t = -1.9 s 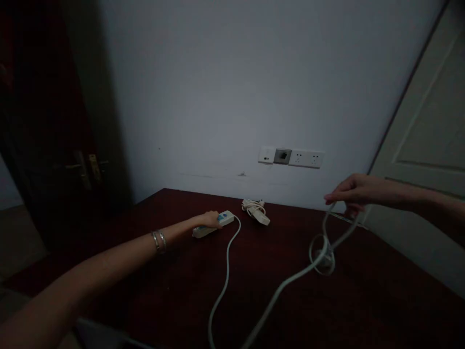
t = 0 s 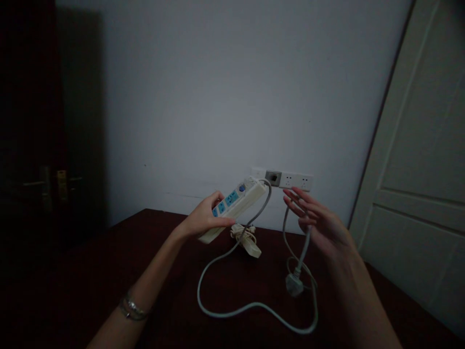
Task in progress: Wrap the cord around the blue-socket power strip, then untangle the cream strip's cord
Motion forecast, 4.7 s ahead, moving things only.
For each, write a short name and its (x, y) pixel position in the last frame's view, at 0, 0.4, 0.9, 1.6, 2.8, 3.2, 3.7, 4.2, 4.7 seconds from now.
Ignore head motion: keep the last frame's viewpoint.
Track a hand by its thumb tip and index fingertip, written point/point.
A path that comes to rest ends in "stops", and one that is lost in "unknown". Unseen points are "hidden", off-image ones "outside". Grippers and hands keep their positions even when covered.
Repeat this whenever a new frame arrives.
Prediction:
white power strip with blue sockets and attached cord: (231, 207) (222, 198) (210, 188) (214, 200) (239, 238) (246, 240) (232, 203) (223, 212) (228, 251)
left hand: (235, 223)/(226, 208) (223, 212)/(221, 199) (216, 190)/(209, 190) (217, 209)/(211, 199) (229, 242)/(246, 230) (235, 250)/(251, 228) (235, 217)/(231, 197) (217, 220)/(226, 205) (214, 261)/(229, 250)
right hand: (297, 204)/(293, 190) (255, 215)/(251, 206) (230, 235)/(226, 236) (240, 251)/(241, 255) (291, 217)/(284, 219) (285, 215)/(280, 219) (269, 222)/(267, 231) (257, 238)/(250, 241) (264, 248)/(268, 246)

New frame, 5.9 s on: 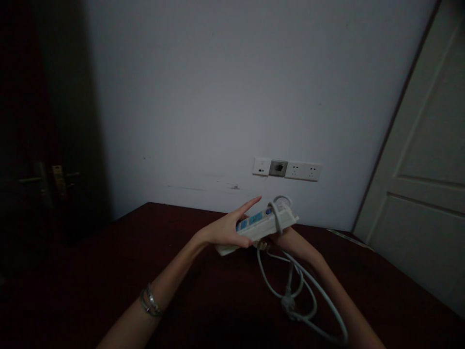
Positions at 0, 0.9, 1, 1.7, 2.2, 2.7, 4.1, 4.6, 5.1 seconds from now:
white power strip with blue sockets and attached cord: (256, 228) (197, 190) (195, 190) (220, 206) (231, 207) (255, 218) (223, 205) (239, 236) (253, 255)
left hand: (253, 249)/(258, 198) (188, 201)/(210, 190) (184, 199)/(207, 190) (218, 214)/(228, 189) (230, 219)/(236, 186) (250, 243)/(259, 192) (225, 214)/(227, 188) (241, 247)/(260, 230) (247, 261)/(280, 242)
right hand: (262, 231)/(260, 237) (288, 205)/(285, 204) (291, 204)/(287, 202) (304, 211)/(301, 216) (306, 202)/(302, 185) (245, 236)/(241, 221) (274, 237)/(274, 243) (279, 236)/(278, 241) (285, 234)/(285, 234)

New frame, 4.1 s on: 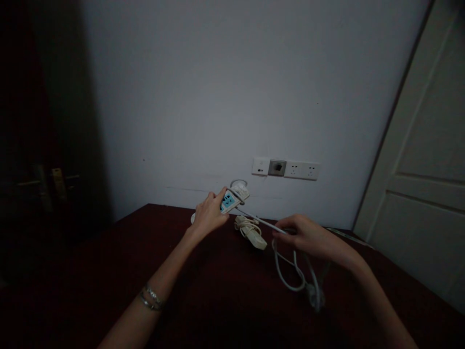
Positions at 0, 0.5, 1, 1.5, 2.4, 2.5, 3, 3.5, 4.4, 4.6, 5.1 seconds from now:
white power strip with blue sockets and attached cord: (222, 205) (238, 236) (252, 254) (255, 253) (240, 239) (239, 237) (228, 221) (220, 211) (247, 227) (241, 208) (243, 204)
left hand: (224, 214)/(226, 188) (240, 246)/(259, 230) (246, 260)/(278, 241) (241, 257)/(283, 240) (231, 248)/(261, 228) (231, 246)/(260, 226) (223, 234)/(243, 210) (217, 222)/(230, 197) (240, 236)/(260, 208) (236, 223)/(237, 181) (245, 218)/(242, 186)
right hand: (273, 236)/(273, 242) (278, 235)/(276, 240) (283, 233)/(284, 232) (276, 228)/(282, 237) (297, 221)/(292, 221) (303, 219)/(299, 219) (326, 212)/(322, 210) (329, 199)/(333, 195) (269, 209)/(267, 202) (274, 208)/(269, 210) (277, 203)/(275, 206)

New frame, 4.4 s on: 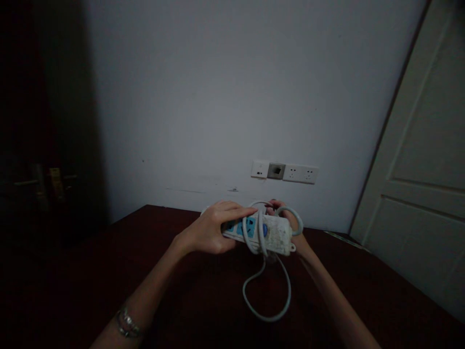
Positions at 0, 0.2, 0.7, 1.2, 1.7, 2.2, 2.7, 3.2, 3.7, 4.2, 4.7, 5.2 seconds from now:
white power strip with blue sockets and attached cord: (247, 230) (241, 211) (243, 207) (225, 198) (199, 190) (242, 228) (270, 261) (251, 211) (220, 197) (215, 206) (263, 268) (254, 216)
left hand: (240, 239)/(261, 212) (237, 225)/(238, 184) (246, 221)/(243, 189) (229, 208)/(225, 181) (200, 196)/(199, 175) (238, 234)/(261, 219) (257, 261)/(290, 249) (244, 224)/(255, 191) (225, 204)/(218, 183) (216, 212)/(224, 194) (258, 273)/(282, 263) (253, 236)/(250, 194)
right hand: (269, 212)/(266, 205) (273, 211)/(269, 213) (277, 207)/(274, 209) (253, 240)/(249, 240) (242, 242)/(239, 249) (288, 220)/(284, 218) (292, 216)/(292, 217) (281, 228)/(280, 235) (268, 259)/(262, 252) (270, 239)/(262, 239) (317, 208)/(318, 208) (298, 210)/(293, 213)

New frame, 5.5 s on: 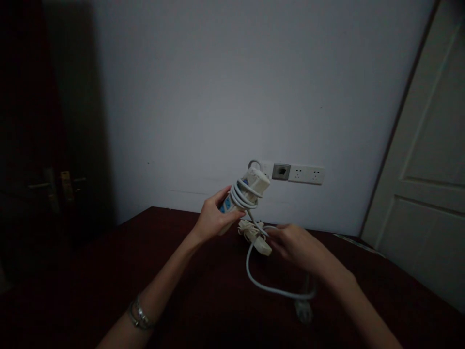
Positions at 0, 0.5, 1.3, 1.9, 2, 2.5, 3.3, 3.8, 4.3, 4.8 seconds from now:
white power strip with blue sockets and attached cord: (237, 198) (234, 207) (268, 257) (276, 243) (269, 228) (237, 202) (243, 224) (274, 270) (288, 278) (273, 236)
left hand: (244, 213)/(237, 186) (235, 214)/(235, 192) (263, 265)/(283, 243) (268, 260)/(271, 208) (263, 246)/(254, 194) (243, 215)/(232, 194) (244, 237)/(246, 213) (272, 285)/(280, 254) (280, 293)/(286, 258) (273, 270)/(261, 221)
right hand: (271, 240)/(266, 243) (278, 264)/(273, 262) (316, 218)/(311, 212) unknown

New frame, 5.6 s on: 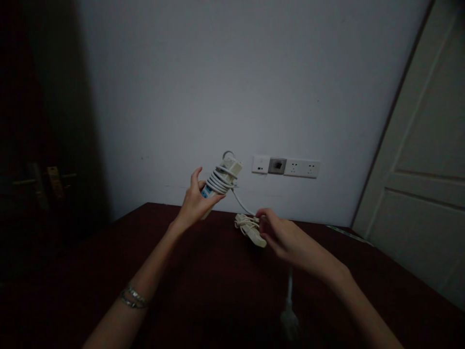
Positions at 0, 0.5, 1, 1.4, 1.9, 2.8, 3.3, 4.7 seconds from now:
white power strip with blue sockets and attached cord: (218, 184) (213, 190) (229, 207) (245, 231) (271, 253) (272, 230) (258, 236) (240, 200)
left hand: (224, 196)/(204, 168) (219, 187)/(203, 178) (236, 216)/(225, 188) (243, 245)/(250, 206) (259, 271)/(271, 213) (233, 197)/(236, 201) (239, 203)/(231, 219) (214, 193)/(219, 204)
right hand: (265, 233)/(256, 222) (280, 227)/(270, 226) (286, 252)/(265, 247) (283, 249)/(270, 252) (281, 231)/(275, 234) (287, 212)/(283, 224) (277, 222)/(287, 232) (249, 248)/(245, 225)

